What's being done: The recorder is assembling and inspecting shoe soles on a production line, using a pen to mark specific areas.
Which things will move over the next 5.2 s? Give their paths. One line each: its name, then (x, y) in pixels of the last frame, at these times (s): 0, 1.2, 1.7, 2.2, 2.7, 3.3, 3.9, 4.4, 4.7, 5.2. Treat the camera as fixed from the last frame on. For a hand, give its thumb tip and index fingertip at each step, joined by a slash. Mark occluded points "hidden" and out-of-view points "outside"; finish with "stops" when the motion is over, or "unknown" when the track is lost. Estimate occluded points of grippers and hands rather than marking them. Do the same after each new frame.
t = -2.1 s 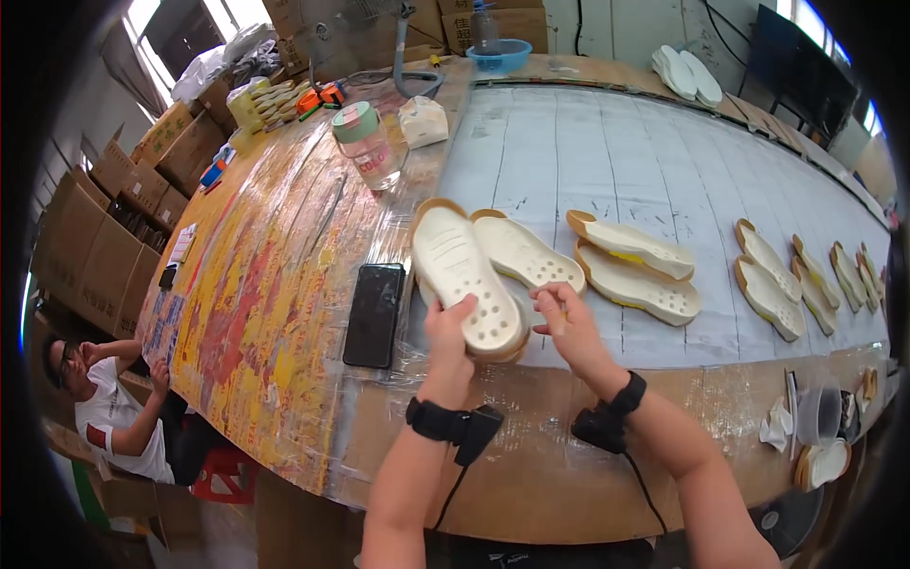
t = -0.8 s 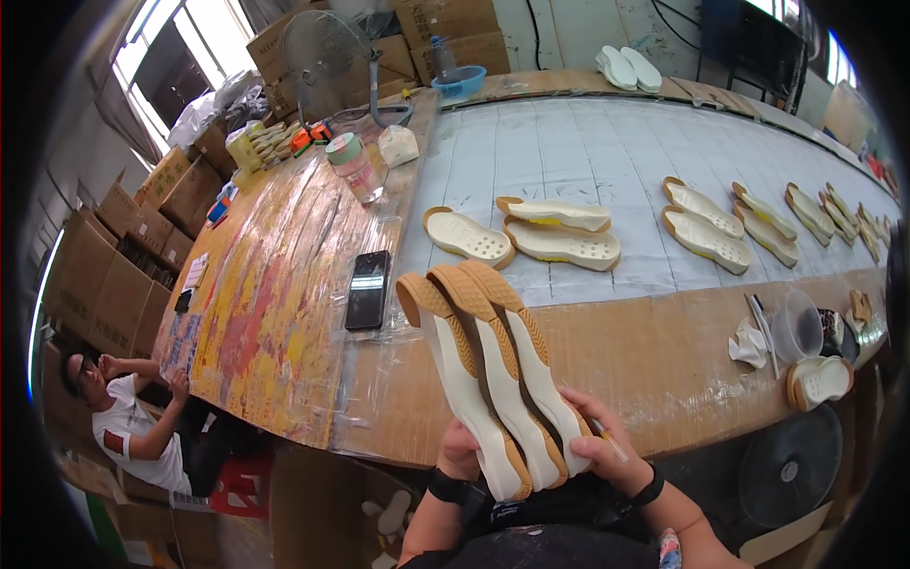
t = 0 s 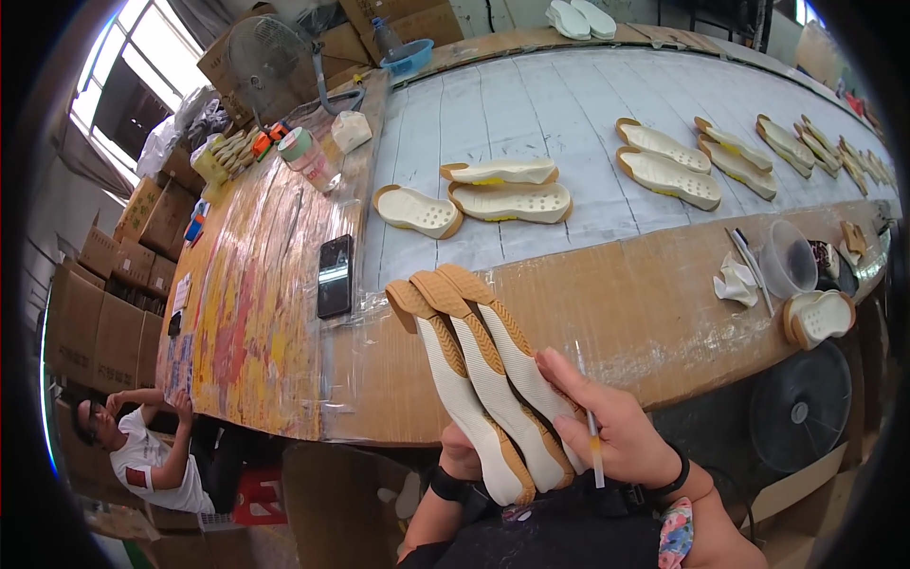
stack of three white shoe soles: (486, 381) (605, 359) (611, 348) (602, 354) (612, 358) (683, 326) stops
white shoe sole with tan rim: (418, 211) (418, 211) (418, 211) (418, 211) (418, 211) (418, 211) (404, 214) (483, 191) (460, 215) (456, 267)
pair of white shoe soles: (506, 191) (506, 191) (506, 191) (506, 191) (506, 191) (506, 191) (488, 196) (441, 206) (417, 208) (508, 236)
thin marking pen: (591, 424) hidden hidden hidden hidden hidden hidden hidden hidden (584, 246)
left hand: (477, 432)/(506, 374) (559, 388)/(561, 344) (581, 413)/(531, 345) (607, 429)/(550, 363) (633, 458)/(560, 383) (455, 292)/(448, 280) (408, 241)/(399, 241) (499, 218)/(485, 219) (441, 211)/(466, 208) (471, 270)/(507, 243)
right hand: (558, 426)/(555, 350) (630, 344)/(606, 325) (667, 348)/(635, 333) (640, 362)/(620, 337) (639, 362)/(613, 340) (674, 255)/(680, 215) (544, 183)/(537, 180) (519, 183)/(517, 194) (483, 208)/(487, 201) (541, 258)/(519, 204)

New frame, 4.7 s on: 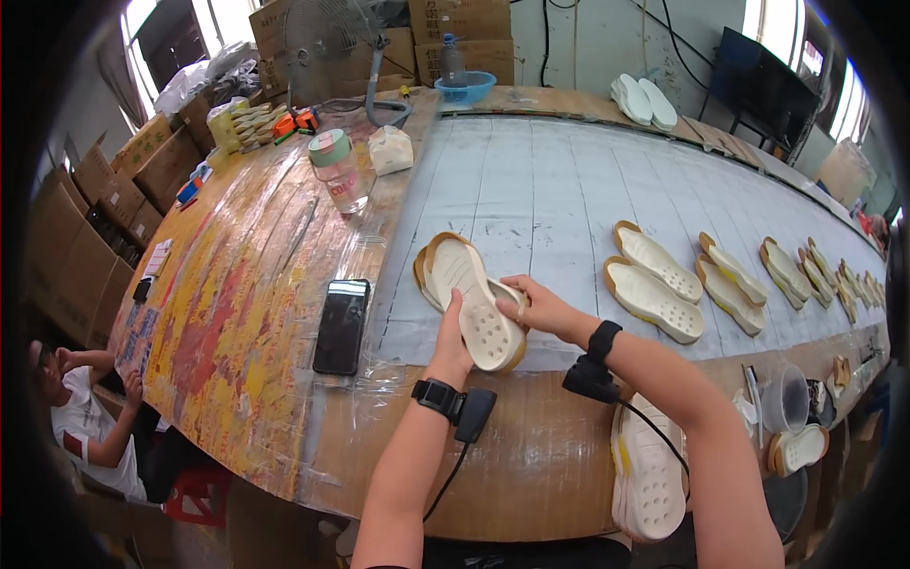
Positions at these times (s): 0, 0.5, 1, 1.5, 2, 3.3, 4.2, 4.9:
stack of three white shoe soles: (650, 469) (650, 469) (650, 469) (650, 469) (650, 469) (650, 469) (650, 469) (665, 495)
white shoe sole with tan rim: (473, 302) (484, 396) (497, 501) (521, 533) (548, 529) outside outside (693, 481)
pair of white shoe soles: (429, 277) (536, 379) (568, 483) (585, 499) (597, 501) (649, 557) (629, 547) (726, 470)
thin marking pen: hidden (604, 403) (649, 554) (652, 556) outside hidden hidden hidden
left hand: (454, 290)/(477, 288) (485, 385)/(524, 365) (501, 467)/(557, 438) (506, 501)/(532, 458) (536, 519)/(531, 474) outside/(568, 510) outside (656, 465)/(642, 453)
right hand: (498, 301)/(500, 289) (567, 413)/(553, 340) outside/(623, 489) (597, 565)/(658, 507) outside/(646, 528) (669, 556)/(661, 523) (647, 552)/(620, 525) (741, 447)/(718, 449)

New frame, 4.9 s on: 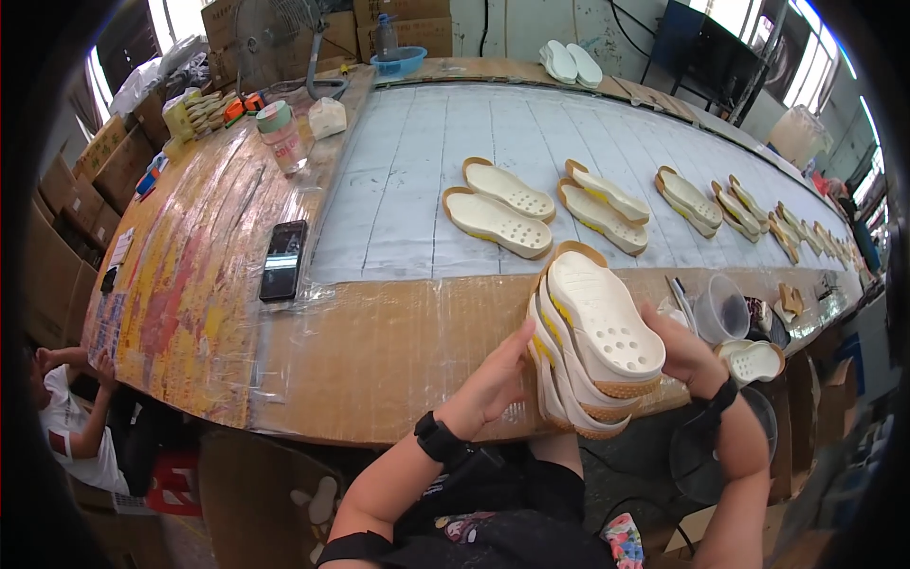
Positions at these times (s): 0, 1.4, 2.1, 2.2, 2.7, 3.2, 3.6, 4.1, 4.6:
stack of three white shoe soles: (569, 377) (269, 510) hidden hidden hidden hidden hidden hidden hidden
white shoe sole with tan rim: (580, 346) (295, 452) hidden hidden hidden hidden hidden hidden hidden
pair of white shoe soles: (600, 320) (313, 402) hidden hidden hidden hidden hidden hidden hidden
pair of white shoe soles: (500, 208) (500, 208) (487, 211) (478, 210) (478, 193) (419, 293) (436, 328) (415, 328) (421, 364)
thin marking pen: hidden hidden hidden hidden hidden hidden hidden (550, 406) (537, 445)
left hand: (528, 318)/(535, 333) outside (289, 530)/(291, 527) (272, 510)/(275, 506) (294, 425)/(293, 421) (418, 313)/(397, 282) (485, 385)/(421, 325) (454, 365)/(378, 335) (422, 394)/(440, 360)
right hand: (630, 317)/(608, 323) (310, 488)/(278, 459) (534, 229)/(550, 224) (522, 230)/(522, 229) (504, 205)/(511, 193) (498, 343)/(483, 316) (516, 393)/(506, 363) (505, 417)/(519, 342) (485, 493)/(505, 393)

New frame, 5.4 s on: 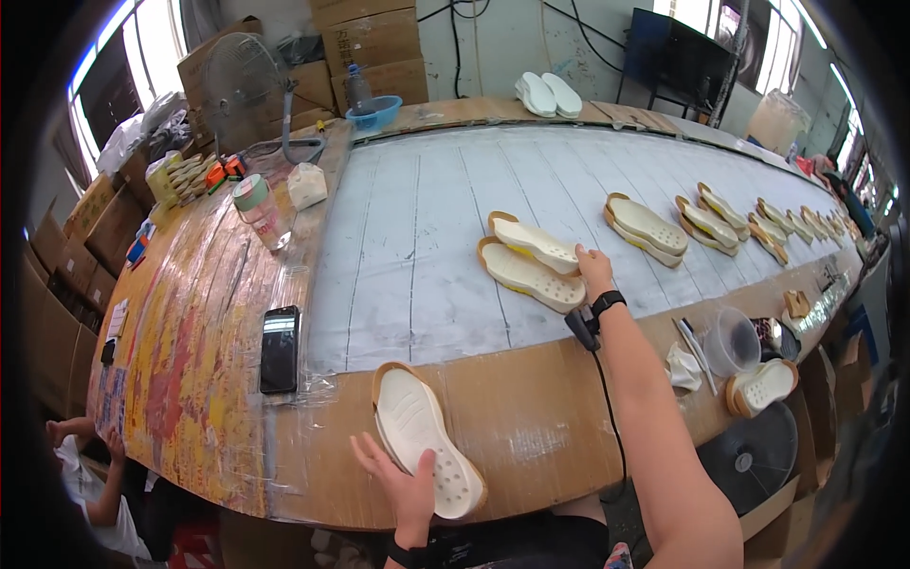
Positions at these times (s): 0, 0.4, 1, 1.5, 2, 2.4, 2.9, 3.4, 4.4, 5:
pair of white shoe soles: (427, 441) (415, 439) (381, 468) (381, 468) (381, 468) (381, 468) (381, 468) hidden hidden (432, 434)
pair of white shoe soles: (532, 262) (515, 275) (442, 393) (458, 444) (466, 440) (502, 432) (453, 444) (428, 471) (433, 499) (386, 470)
thin marking pen: hidden hidden hidden hidden hidden (590, 489) (578, 508) (548, 545) (507, 500) (482, 466)
left hand: (425, 455)/(366, 433) (424, 457)/(378, 435) (447, 427)/(404, 392) (504, 488)/(423, 434) (502, 486)/(407, 438) (466, 495)/(449, 478) (461, 462)/(403, 425) (416, 484)/(440, 442) (415, 532)/(435, 490) (375, 491)/(373, 463)
right hand: (578, 246)/(584, 250) (560, 279)/(563, 271) (527, 432)/(499, 409) (530, 495)/(515, 463) (540, 478)/(523, 452) (560, 487)/(540, 458) (527, 528)/(558, 444) (503, 566)/(514, 504) (470, 493)/(457, 437) (452, 466)/(449, 424)

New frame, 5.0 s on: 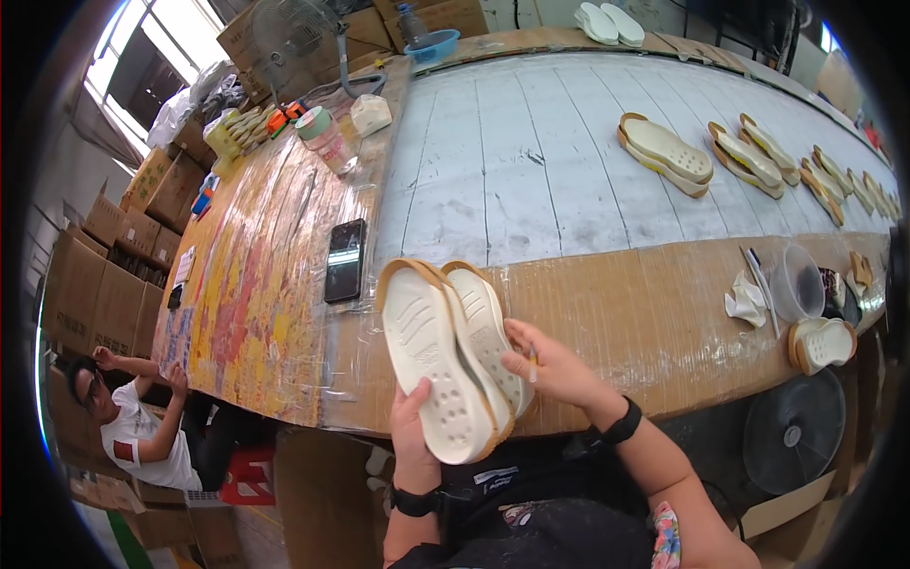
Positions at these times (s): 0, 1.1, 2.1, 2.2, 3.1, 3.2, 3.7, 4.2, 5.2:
pair of white shoe soles: (486, 327) outside hidden hidden hidden hidden hidden hidden hidden
pair of white shoe soles: (438, 363) outside hidden hidden hidden hidden hidden hidden hidden
pair of white shoe soles: (665, 154) (665, 154) (639, 156) (646, 160) (531, 320) (532, 334) (553, 356) (550, 352) (469, 360)
thin marking pen: (532, 366) (462, 439) hidden hidden hidden hidden hidden (639, 426) (638, 328)
left hand: (424, 381)/(427, 357) (242, 541)/(207, 521) (446, 396)/(442, 389) (447, 393)/(446, 388) (527, 339)/(486, 300) (534, 358)/(486, 315) (588, 419)/(505, 363) (516, 388)/(506, 357) (466, 389)/(420, 344)
right hand: (501, 359)/(506, 321) (430, 464)/(399, 398) (682, 163)/(686, 168) (684, 166)/(686, 172) (601, 375)/(580, 352) (599, 389)/(581, 361) (593, 431)/(586, 399) (601, 429)/(601, 377) (605, 303)/(592, 275)

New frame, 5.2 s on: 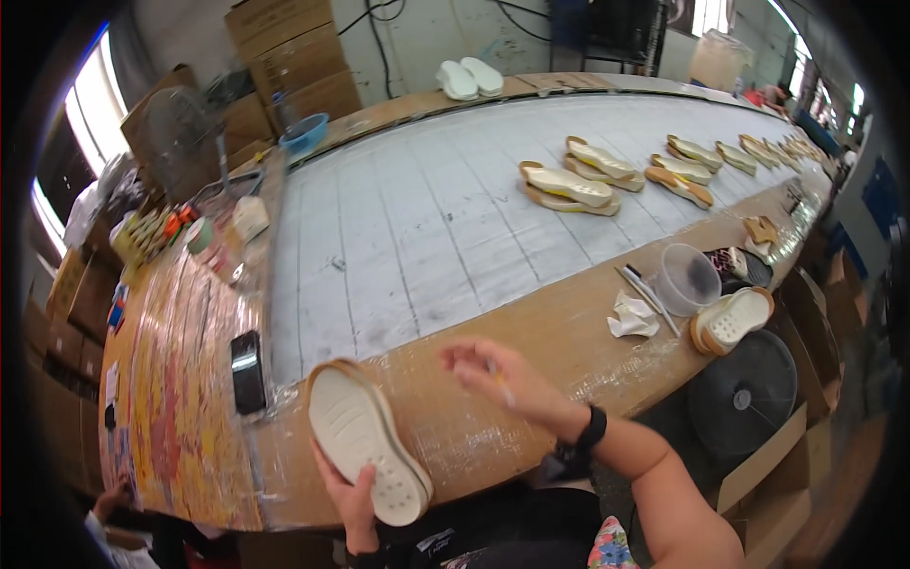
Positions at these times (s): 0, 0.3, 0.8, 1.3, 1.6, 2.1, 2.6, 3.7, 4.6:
pair of white shoe soles: (567, 189) (567, 189) (580, 195) (545, 199) (478, 252) (415, 418) (468, 445) (405, 473) (404, 516)
thin marking pen: (500, 383) hidden hidden hidden hidden hidden hidden (553, 495) (552, 507)
left hand: (372, 466)/(324, 434) (372, 466)/(333, 442) (368, 477)/(329, 461) (370, 464)/(340, 444) (360, 476)/(302, 442) (438, 456)/(401, 420) (502, 486)/(435, 425) (383, 466)/(400, 432) (394, 513)/(419, 466)
right hand: (459, 371)/(448, 346) (568, 198)/(571, 198) (624, 197)/(631, 192) (567, 210)/(570, 212) (535, 278)/(514, 279) (510, 461)/(485, 427) (509, 487)/(502, 402) (501, 538)/(497, 447) (477, 514)/(465, 482)

